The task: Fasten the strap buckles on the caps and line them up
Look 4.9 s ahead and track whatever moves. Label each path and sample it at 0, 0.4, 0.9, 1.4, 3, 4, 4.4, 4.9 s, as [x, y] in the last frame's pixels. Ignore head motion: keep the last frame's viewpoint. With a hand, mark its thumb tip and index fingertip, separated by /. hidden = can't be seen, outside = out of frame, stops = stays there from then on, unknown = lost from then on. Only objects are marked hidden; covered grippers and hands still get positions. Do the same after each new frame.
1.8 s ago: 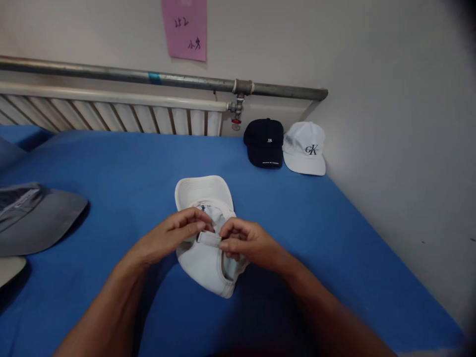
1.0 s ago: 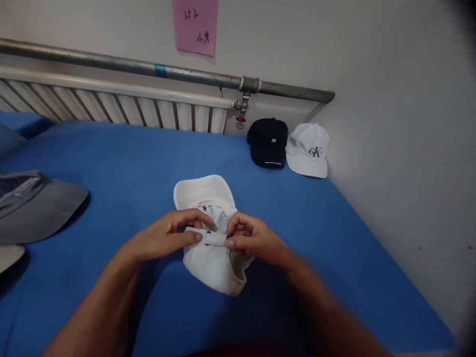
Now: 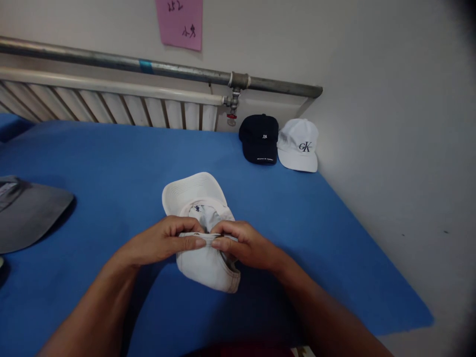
left hand: [206, 241]/[203, 245] [199, 249]/[205, 247] [197, 244]/[205, 243] [199, 236]/[201, 251] [196, 239]/[193, 257] [197, 230]/[188, 226] [202, 233]/[190, 228] [202, 238]/[196, 230]
right hand: [213, 242]/[213, 245] [213, 240]/[215, 244] [212, 245]/[203, 242] [213, 255]/[204, 261] [212, 253]/[204, 260] [210, 246]/[207, 245] [209, 237]/[210, 241] [206, 239]/[208, 247]

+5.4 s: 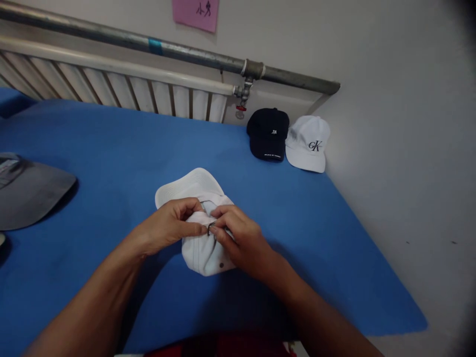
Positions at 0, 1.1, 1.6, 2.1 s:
left hand: [209, 227]/[201, 222] [217, 232]/[213, 232] [218, 237]/[214, 236] [222, 245]/[210, 250]
right hand: [215, 228]/[214, 232] [224, 231]/[225, 230] [220, 235]/[223, 237] [224, 245]/[225, 237]

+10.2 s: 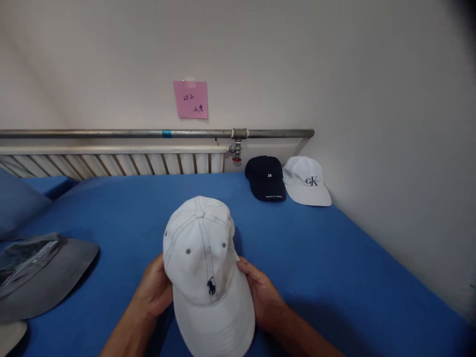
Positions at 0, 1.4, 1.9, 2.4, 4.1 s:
white cap with dark polo logo: [207, 273] [225, 292] [238, 287] [243, 289] [227, 281]
left hand: [182, 247]/[187, 245] [187, 249]/[193, 245] [200, 260]/[206, 261] [212, 274]/[214, 270] [200, 261]/[204, 260]
right hand: [236, 262]/[232, 260] [259, 238]/[255, 237] [261, 237]/[259, 235] [263, 235]/[257, 236] [246, 254]/[238, 258]

